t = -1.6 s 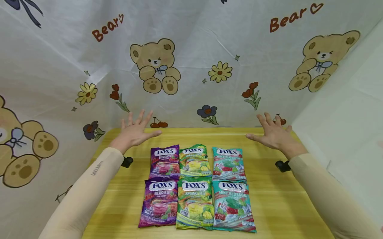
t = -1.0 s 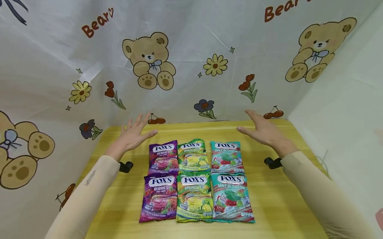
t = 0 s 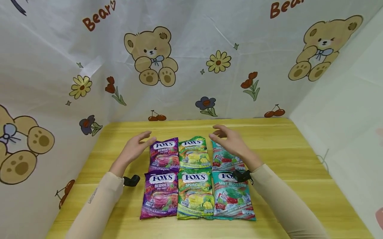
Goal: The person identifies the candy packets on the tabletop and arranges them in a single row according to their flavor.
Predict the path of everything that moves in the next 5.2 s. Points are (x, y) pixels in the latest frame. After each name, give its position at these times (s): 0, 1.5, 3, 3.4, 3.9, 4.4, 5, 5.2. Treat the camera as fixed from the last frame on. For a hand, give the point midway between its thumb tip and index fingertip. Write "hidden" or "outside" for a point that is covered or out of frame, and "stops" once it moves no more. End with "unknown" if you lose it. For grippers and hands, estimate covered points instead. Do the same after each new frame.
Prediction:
purple Fox's Berries candy packet: (164, 154) (164, 155) (161, 154) (159, 153) (157, 148) (154, 141) (146, 134) (142, 133)
left hand: (155, 134) (154, 154) (155, 150) (152, 147) (150, 143) (144, 140) (137, 136) (135, 134)
right hand: (214, 131) (181, 148) (173, 147) (173, 147) (170, 147) (165, 142) (158, 136) (156, 138)

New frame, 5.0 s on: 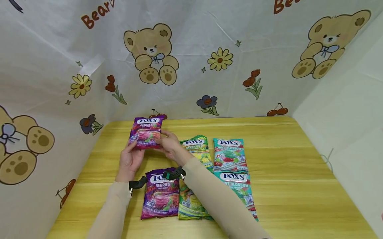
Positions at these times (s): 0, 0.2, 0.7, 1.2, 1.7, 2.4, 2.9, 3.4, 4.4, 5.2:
left hand: (138, 135) (135, 133) (131, 131) (134, 131) (134, 135) (123, 137) (123, 146) (132, 154) (142, 170) (152, 185)
right hand: (158, 136) (157, 137) (152, 138) (153, 139) (152, 140) (160, 140) (168, 145) (178, 159) (185, 185) (182, 190)

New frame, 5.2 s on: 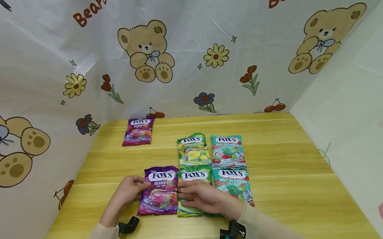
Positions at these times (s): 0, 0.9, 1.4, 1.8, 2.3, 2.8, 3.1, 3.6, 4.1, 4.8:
purple Fox's Berries candy packet: (159, 191) (154, 191) (154, 181) (158, 172) (160, 162) (160, 156) (161, 152) (162, 144) (161, 137) (161, 134)
left hand: (151, 184) (147, 177) (145, 169) (147, 161) (150, 153) (149, 149) (150, 146) (151, 142) (150, 136) (150, 134)
right hand: (181, 188) (174, 190) (174, 180) (175, 173) (176, 164) (175, 159) (174, 155) (177, 147) (175, 141) (174, 138)

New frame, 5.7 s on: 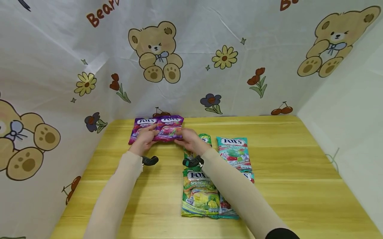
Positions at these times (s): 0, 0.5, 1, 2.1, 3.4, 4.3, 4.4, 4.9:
green-yellow Fox's Spring Tea candy packet: (205, 140) (205, 140) (205, 140) (205, 140) (202, 151) (202, 148) (202, 147) (204, 141)
left hand: (159, 127) (157, 127) (157, 129) (177, 145) (186, 147) (188, 144) (189, 143) (190, 138)
right hand: (180, 131) (179, 132) (182, 131) (209, 137) (218, 144) (218, 141) (218, 140) (219, 138)

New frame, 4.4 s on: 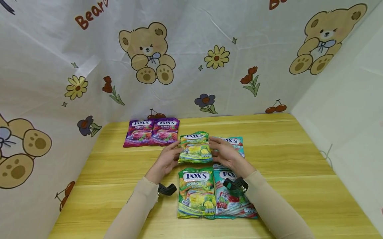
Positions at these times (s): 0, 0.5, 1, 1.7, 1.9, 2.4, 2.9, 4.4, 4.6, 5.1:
green-yellow Fox's Spring Tea candy packet: (195, 147) (197, 141) (194, 133) (192, 127) stops
left hand: (184, 144) (185, 139) (183, 131) (182, 127) (183, 128) (182, 130) (181, 129) (190, 139) (195, 141) (212, 147)
right hand: (213, 140) (213, 138) (209, 131) (204, 128) (204, 127) (202, 128) (203, 129) (213, 128) (215, 131) (222, 139)

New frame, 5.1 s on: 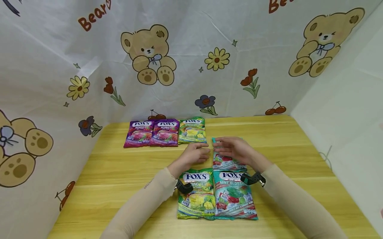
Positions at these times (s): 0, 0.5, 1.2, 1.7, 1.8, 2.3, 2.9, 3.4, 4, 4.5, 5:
green-yellow Fox's Spring Tea candy packet: (196, 194) (196, 194) (196, 194) (196, 194) (196, 194) (196, 194) (196, 194) (190, 188) (191, 179) (200, 168) (208, 151)
left hand: (212, 148) (216, 149) (213, 154) (204, 160) (200, 161) (186, 167) (189, 177) (184, 172) (184, 160) (193, 149) (200, 143)
right hand: (221, 139) (239, 140) (251, 147) (239, 156) (235, 161) (221, 173) (215, 175) (211, 178) (211, 171) (218, 159) (222, 147)

